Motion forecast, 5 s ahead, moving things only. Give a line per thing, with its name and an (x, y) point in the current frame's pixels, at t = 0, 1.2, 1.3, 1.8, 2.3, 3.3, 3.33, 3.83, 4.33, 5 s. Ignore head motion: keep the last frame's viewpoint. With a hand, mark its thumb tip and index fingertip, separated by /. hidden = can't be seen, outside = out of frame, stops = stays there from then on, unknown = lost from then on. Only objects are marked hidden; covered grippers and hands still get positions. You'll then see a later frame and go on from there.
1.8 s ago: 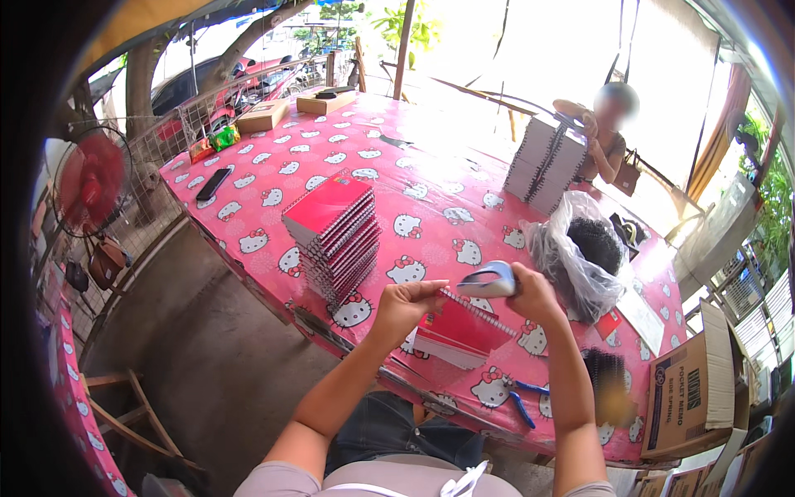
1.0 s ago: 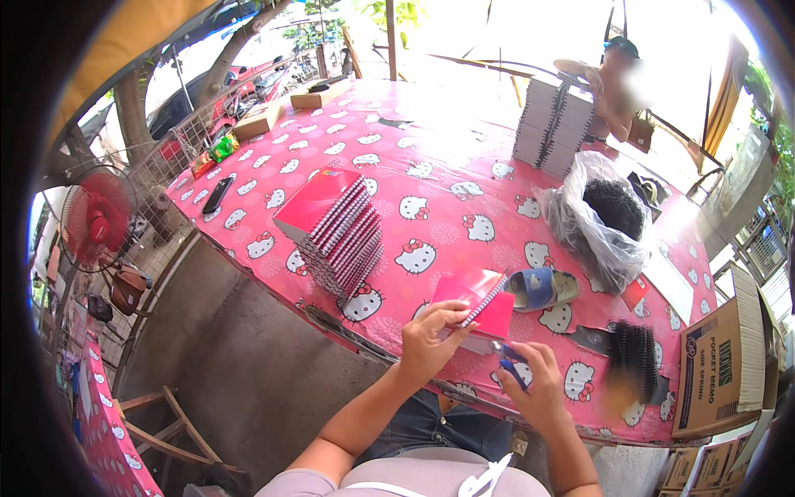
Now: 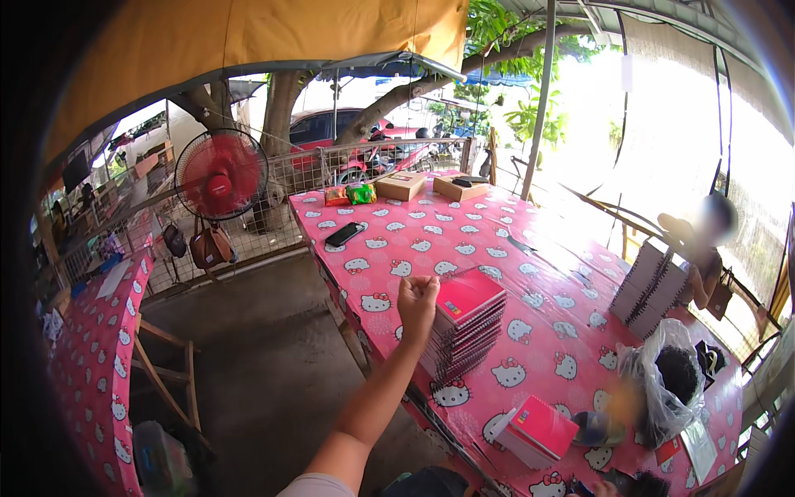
blue slide sandal: (596, 429) (596, 429) (596, 429) (596, 429) (596, 429) (596, 429) (596, 429) (596, 429) (596, 429) (605, 414)
red pocket notebook: (544, 425) (560, 439) (551, 440) (562, 436) (561, 438) (555, 431) (555, 431) (556, 429) (554, 431) (552, 435)
left hand: (434, 277)/(428, 280) (557, 429)/(564, 423) (550, 431)/(563, 423) (569, 425)/(571, 411) (576, 429)/(572, 418) (574, 424)/(572, 416) (574, 424)/(573, 415) (569, 422)/(572, 416) (564, 424)/(565, 415) (565, 434)/(562, 419)
right hand: (572, 492)/(593, 480) (629, 488)/(640, 472) (600, 483)/(618, 456) (601, 445)/(612, 424) (588, 431)/(593, 420) (588, 435)/(589, 424) (588, 435)/(589, 425) (579, 430)/(592, 420) (577, 424)/(582, 425) (600, 438)/(614, 425)

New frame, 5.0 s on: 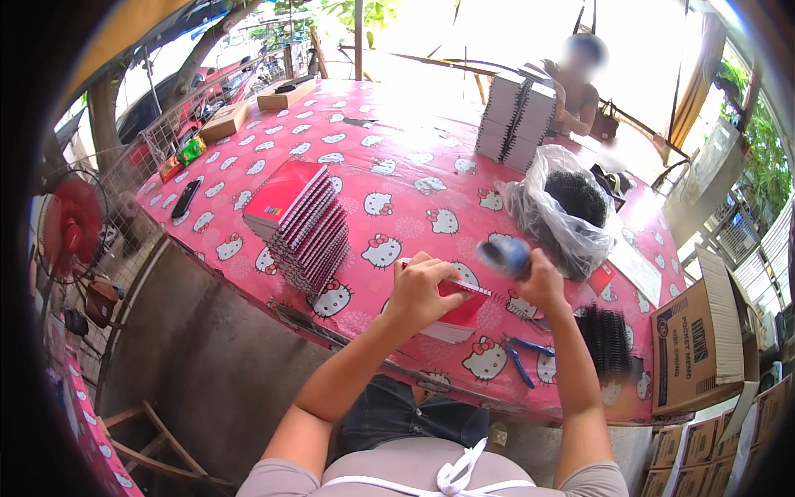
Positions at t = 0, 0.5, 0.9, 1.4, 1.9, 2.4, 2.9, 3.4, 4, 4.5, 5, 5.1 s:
blue slide sandal: (509, 257) (525, 272) (511, 253) (486, 247) (510, 275) stops
blue-handled cutting pliers: (522, 354) (522, 354) (522, 354) (522, 354) (511, 359) (471, 354) (502, 360) (521, 363) stops
red pocket notebook: (455, 299) (455, 301) (453, 294) (448, 295) (448, 290) (456, 302) (445, 290) (293, 190) (285, 190) stops
black spiral coil: (484, 293) (480, 290) (464, 275) (461, 272) (473, 301) (477, 309) hidden hidden hidden hidden hidden hidden
black spiral coil: hidden hidden hidden hidden hidden hidden hidden hidden hidden hidden (604, 322) (597, 301)
left hand: (467, 295)/(455, 280) (465, 294)/(457, 278) (438, 276)/(438, 256) (422, 278)/(424, 259) (463, 325)/(459, 310) (457, 332)/(455, 324) (450, 304)/(446, 287) (239, 193)/(264, 191) (373, 265)/(356, 225) (455, 290)/(453, 274) (470, 292)/(466, 274) (476, 293)/(469, 280)
right hand: (516, 283)/(525, 266) (531, 275)/(530, 261) (510, 267)/(507, 245) (513, 259)/(511, 242) (509, 364)/(524, 344) (476, 364)/(474, 353) (467, 317)/(462, 285) (318, 162)/(326, 160) (489, 304)/(496, 300) (475, 305)/(489, 294) (596, 306)/(603, 302) (577, 301)/(582, 291)

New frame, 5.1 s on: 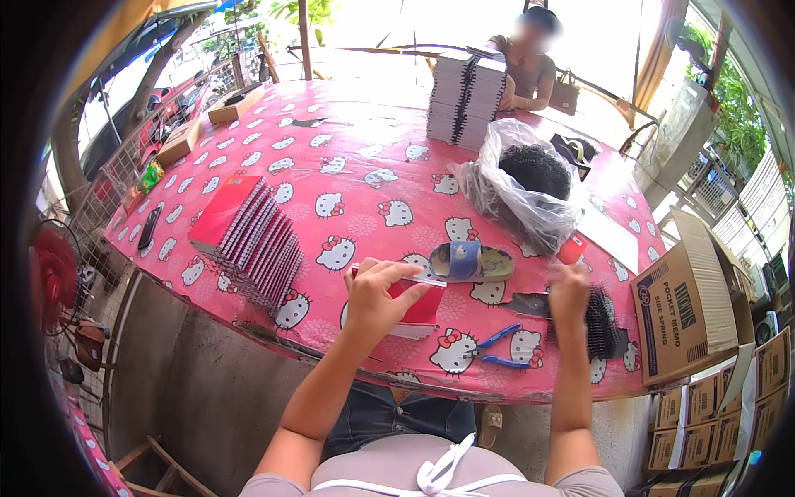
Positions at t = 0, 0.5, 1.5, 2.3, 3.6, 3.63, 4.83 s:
blue slide sandal: (472, 261) (472, 261) (472, 261) (524, 242) (460, 265) stops
blue-handled cutting pliers: (494, 349) (494, 349) (494, 349) (494, 349) (490, 355) (489, 354) (477, 351)
red pocket notebook: (407, 294) (409, 298) (415, 300) (421, 299) (398, 296) (400, 294) (221, 209)
black spiral coil: (565, 276) (460, 289) (441, 284) (445, 289) (415, 303) (418, 301) hidden
left hand: (427, 288)/(418, 274) (428, 291)/(418, 283) (427, 294)/(420, 280) (426, 296)/(415, 277) (414, 326)/(405, 316) (414, 326)/(405, 316) (195, 213)/(190, 212)
right hand: (544, 278)/(548, 267) (459, 293)/(456, 279) (434, 287)/(445, 282) (479, 262)/(478, 245) (478, 368)/(489, 334) (477, 365)/(489, 335) (566, 306)/(583, 301)

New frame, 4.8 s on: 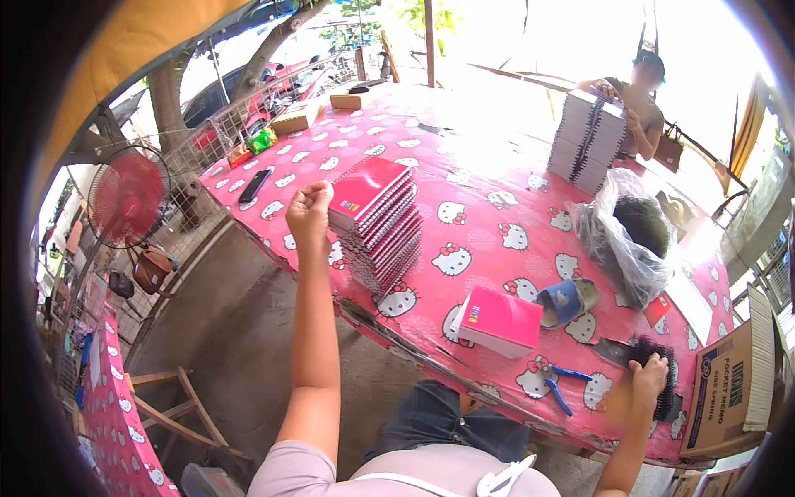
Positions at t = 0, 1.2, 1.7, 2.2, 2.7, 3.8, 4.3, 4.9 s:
red pocket notebook: (503, 316) (514, 320) (512, 319) (510, 321) (515, 321) (515, 325) (510, 326) (521, 323)
black spiral coil: hidden (653, 371) (618, 345) (560, 327) (561, 323) (548, 317) stops
left hand: (326, 184)/(320, 182) (525, 315)/(526, 304) (526, 317)/(524, 306) (530, 321)/(527, 311) (534, 318)/(529, 309) (530, 320)/(532, 308) (525, 322)/(525, 310) (531, 323)/(524, 306)
right hand: (638, 362)/(653, 361) (655, 356)/(656, 345) (621, 342)/(612, 342) (553, 330)/(556, 313) (558, 321)/(560, 310) (540, 319)/(549, 314) (548, 314)/(550, 306) (580, 307)/(581, 289)

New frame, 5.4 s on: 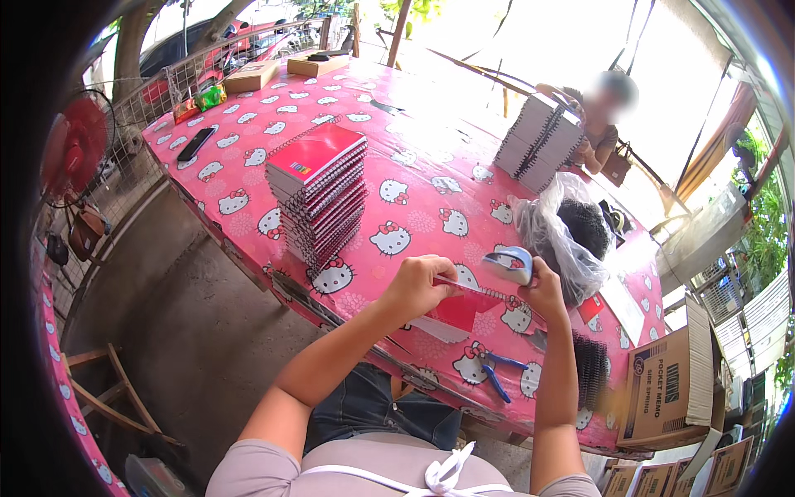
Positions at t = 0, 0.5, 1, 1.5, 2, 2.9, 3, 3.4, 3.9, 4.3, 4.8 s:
blue slide sandal: (509, 265) (485, 278) (485, 278) (485, 278) (496, 275) (476, 259) (495, 262) (496, 290) stops
blue-handled cutting pliers: (496, 370) (496, 370) (496, 370) (496, 370) (496, 370) (496, 370) (496, 370) (487, 373) (471, 355) (506, 365) (512, 368)
red pocket notebook: (462, 303) (459, 302) (454, 301) (462, 298) (465, 302) (454, 301) (458, 297) (445, 281) (442, 300) (437, 288) (364, 133)
black spiral coil: (479, 291) (476, 290) (469, 286) (473, 287) (491, 293) (468, 289) (469, 281) (470, 293) (462, 310) (452, 283) hidden
left hand: (457, 292)/(453, 280) (459, 291)/(455, 278) (459, 289)/(454, 276) (460, 289)/(457, 276) (462, 297)/(462, 278) (433, 279)/(435, 260) (431, 277)/(433, 261) (453, 327)/(456, 321) (442, 331)/(447, 319) (440, 297)/(438, 286) (228, 164)/(242, 150)
right hand: (517, 289)/(523, 274) (490, 289)/(491, 281) (483, 297)/(490, 287) (487, 292)/(489, 287) (507, 303)/(519, 286) (498, 273)/(498, 256) (514, 280)/(517, 262) (483, 385)/(500, 362) (465, 363)/(473, 340) (504, 374)/(518, 353) (394, 115)/(400, 105)

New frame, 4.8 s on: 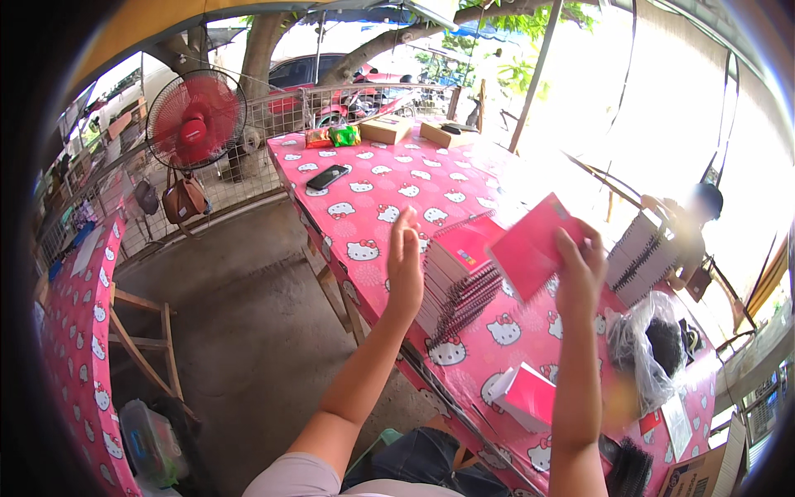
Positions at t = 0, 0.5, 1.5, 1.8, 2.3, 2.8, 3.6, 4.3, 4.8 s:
red pocket notebook: (537, 246) (481, 243) stops
small stack of unbound red notebooks: (527, 398) (527, 398) (527, 398) (527, 398) (529, 400) (524, 397) (529, 409) (536, 407) (537, 417)
left hand: (404, 227)/(412, 216) (418, 204)/(445, 216) (448, 206)/(482, 241) (375, 201)/(397, 187) (545, 386)/(521, 382) (528, 388)/(515, 371) (509, 430)/(518, 361) (518, 428)/(527, 368) (521, 425)/(532, 385)
right hand: (558, 235)/(562, 225) (543, 256)/(542, 251) (514, 264)/(519, 260) (577, 348)/(589, 339) (561, 402)/(549, 402) (533, 414)/(549, 401) (518, 434)/(580, 409) (520, 435)/(580, 406) (521, 435)/(561, 413)

